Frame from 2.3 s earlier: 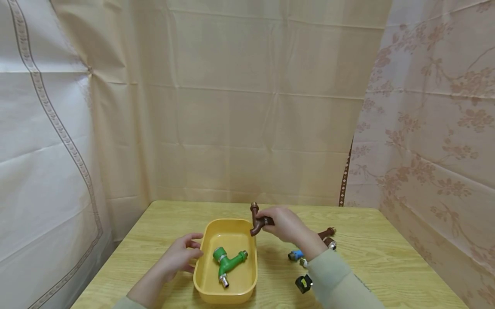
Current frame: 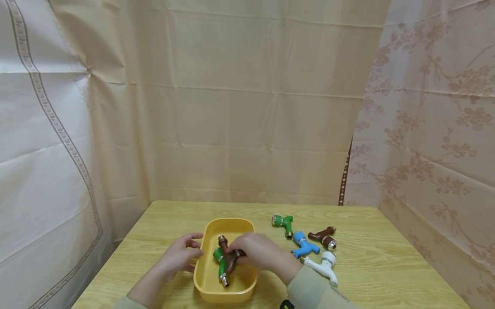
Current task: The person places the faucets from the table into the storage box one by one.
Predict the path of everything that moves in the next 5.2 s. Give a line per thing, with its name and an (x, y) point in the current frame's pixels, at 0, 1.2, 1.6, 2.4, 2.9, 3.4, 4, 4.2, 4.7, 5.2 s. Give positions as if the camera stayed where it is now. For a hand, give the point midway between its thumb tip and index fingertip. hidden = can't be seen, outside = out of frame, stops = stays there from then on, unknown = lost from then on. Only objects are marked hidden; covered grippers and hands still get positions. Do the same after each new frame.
brown faucet: (230, 256) (222, 279) (225, 276) stops
right hand: (233, 259) (224, 269) (227, 263) (238, 247) (250, 238) (264, 234) (278, 231) (282, 230) (294, 230) (303, 233)

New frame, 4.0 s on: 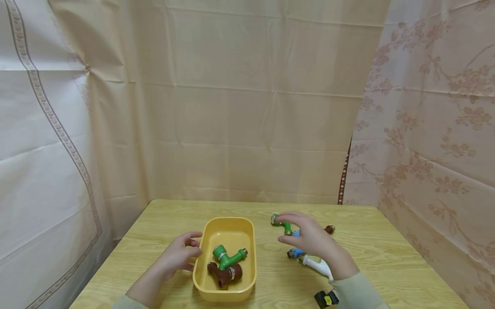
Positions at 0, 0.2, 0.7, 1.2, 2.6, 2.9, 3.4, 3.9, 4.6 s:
right hand: (277, 230) (281, 229) (293, 230) (302, 232) (313, 247) (314, 250) (315, 255) (315, 259) (315, 263)

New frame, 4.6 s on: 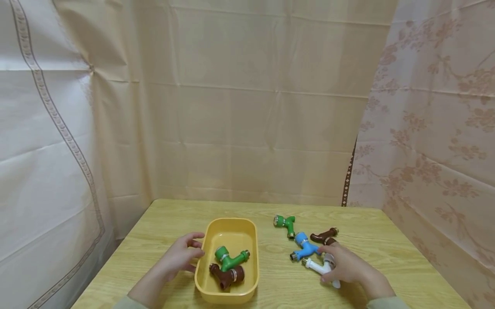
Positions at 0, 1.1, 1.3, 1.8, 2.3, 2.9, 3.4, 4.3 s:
white faucet: (326, 269) (326, 268) (326, 268) (326, 268) (326, 266) (327, 258) (329, 254) (327, 252)
right hand: (318, 265) (321, 268) (321, 268) (322, 267) (322, 265) (323, 256) (325, 253) (323, 249)

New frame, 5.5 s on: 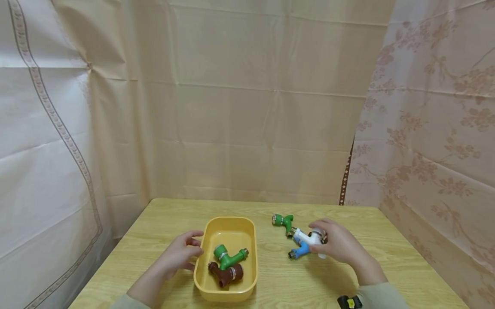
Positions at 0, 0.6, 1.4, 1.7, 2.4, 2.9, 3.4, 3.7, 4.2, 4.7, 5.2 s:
white faucet: (312, 240) (306, 234) (292, 231) (284, 231) (272, 234) (263, 233) (256, 232) (251, 233) (243, 237) (237, 243) (234, 249)
right hand: (309, 237) (302, 230) (289, 229) (282, 230) (269, 232) (261, 230) (253, 229) (249, 231) (241, 235) (236, 240) (231, 245)

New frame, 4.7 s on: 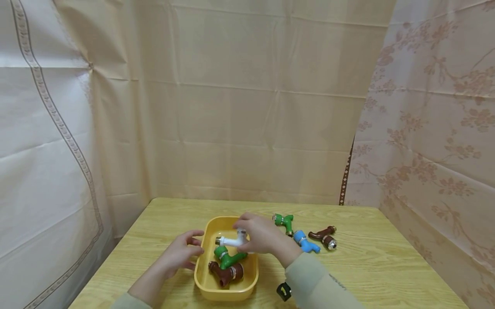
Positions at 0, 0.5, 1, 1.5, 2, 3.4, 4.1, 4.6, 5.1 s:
white faucet: (237, 242) (234, 248) (231, 251) stops
right hand: (236, 239) (231, 244) (229, 248) (225, 250) (225, 246) (248, 226) (266, 219) (278, 216) (291, 214)

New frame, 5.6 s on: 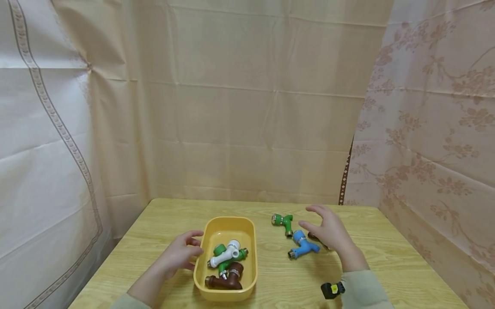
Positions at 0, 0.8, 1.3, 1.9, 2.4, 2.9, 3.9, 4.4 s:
right hand: (304, 215) (317, 221) (320, 226) (321, 230) (321, 234) (320, 237) stops

